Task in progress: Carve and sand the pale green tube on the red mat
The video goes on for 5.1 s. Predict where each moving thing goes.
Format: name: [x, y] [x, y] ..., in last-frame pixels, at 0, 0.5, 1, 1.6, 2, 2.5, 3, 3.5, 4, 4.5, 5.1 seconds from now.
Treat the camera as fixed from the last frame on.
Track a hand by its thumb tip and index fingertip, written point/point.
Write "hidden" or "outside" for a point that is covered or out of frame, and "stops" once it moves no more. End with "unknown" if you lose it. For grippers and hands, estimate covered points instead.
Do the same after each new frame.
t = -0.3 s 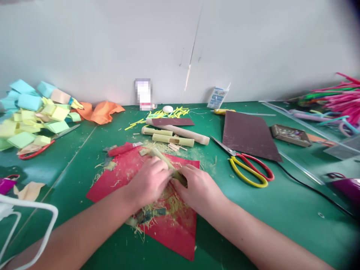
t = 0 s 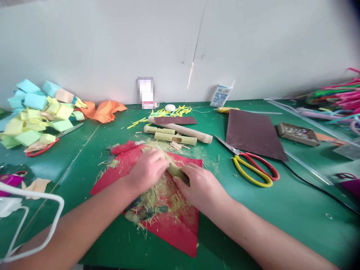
small folded dark sandpaper piece: [174, 174] [175, 174] [165, 161] [154, 148] [150, 148] [150, 148] [150, 147] [153, 150] [153, 150] [169, 164] [159, 153]
left hand: [167, 162]/[168, 164] [168, 165]/[168, 167] [164, 158]/[165, 159] [155, 150]/[157, 149] [150, 149]/[153, 147] [158, 156]/[160, 157] [149, 146]/[149, 148] [153, 149]/[155, 148] [152, 149]/[156, 149] [166, 163]/[169, 163] [160, 156]/[163, 156]

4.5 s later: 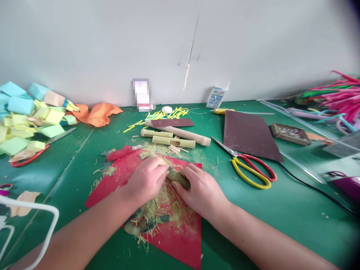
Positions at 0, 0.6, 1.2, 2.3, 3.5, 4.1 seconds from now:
small folded dark sandpaper piece: [169, 170] [158, 159] [163, 162] [154, 155] [166, 169] [161, 162]
left hand: [166, 170]/[168, 169] [159, 163]/[162, 162] [161, 164]/[165, 162] [159, 161]/[161, 161] [161, 166]/[165, 164] [157, 161]/[162, 160]

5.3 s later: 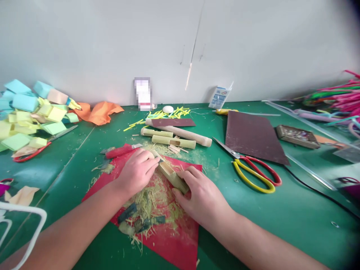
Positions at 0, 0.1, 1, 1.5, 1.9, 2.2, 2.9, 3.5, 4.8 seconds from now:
small folded dark sandpaper piece: [160, 159] [157, 156] [162, 164] [154, 155] [161, 162] [153, 152] [155, 155] [160, 159] [158, 158]

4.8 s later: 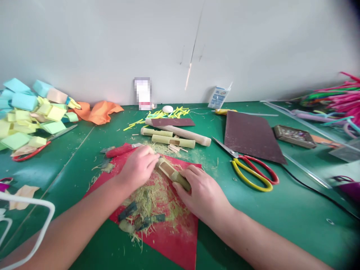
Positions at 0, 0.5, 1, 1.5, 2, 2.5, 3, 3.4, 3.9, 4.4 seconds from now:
small folded dark sandpaper piece: [159, 158] [161, 165] [156, 155] [153, 153] [153, 151] [155, 153] [160, 157] [155, 154] [156, 154] [152, 152]
left hand: [157, 160]/[161, 160] [160, 167]/[166, 164] [157, 158]/[160, 159] [156, 157]/[158, 160] [157, 157]/[157, 160] [157, 157]/[159, 159] [158, 158]/[159, 160] [158, 158]/[160, 159] [156, 157]/[159, 157] [151, 151]/[154, 151]

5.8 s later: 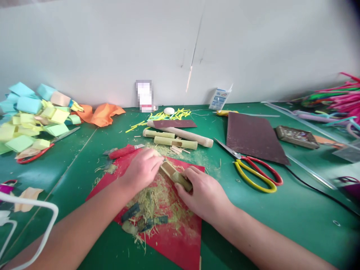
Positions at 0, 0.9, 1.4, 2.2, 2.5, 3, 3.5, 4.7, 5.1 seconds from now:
small folded dark sandpaper piece: [163, 160] [155, 152] [160, 156] [157, 152] [156, 152] [158, 153] [158, 154] [145, 150] [145, 151]
left hand: [161, 159]/[162, 161] [158, 157]/[159, 159] [159, 158]/[162, 159] [160, 158]/[161, 160] [159, 155]/[159, 160] [160, 158]/[161, 161] [159, 156]/[160, 159] [153, 150]/[152, 146] [154, 152]/[151, 145]

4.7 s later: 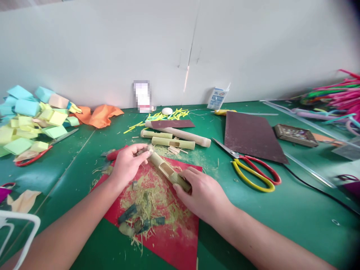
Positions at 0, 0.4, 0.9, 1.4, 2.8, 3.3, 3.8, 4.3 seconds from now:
small folded dark sandpaper piece: [142, 151] [143, 152] [144, 153] [156, 154] [159, 158] [165, 162] [161, 159] [154, 154]
left hand: [150, 151]/[149, 147] [151, 153]/[148, 146] [148, 153]/[149, 143] [152, 157]/[156, 154] [157, 161]/[162, 161] [159, 164]/[165, 164] [157, 161]/[162, 161] [152, 157]/[154, 159]

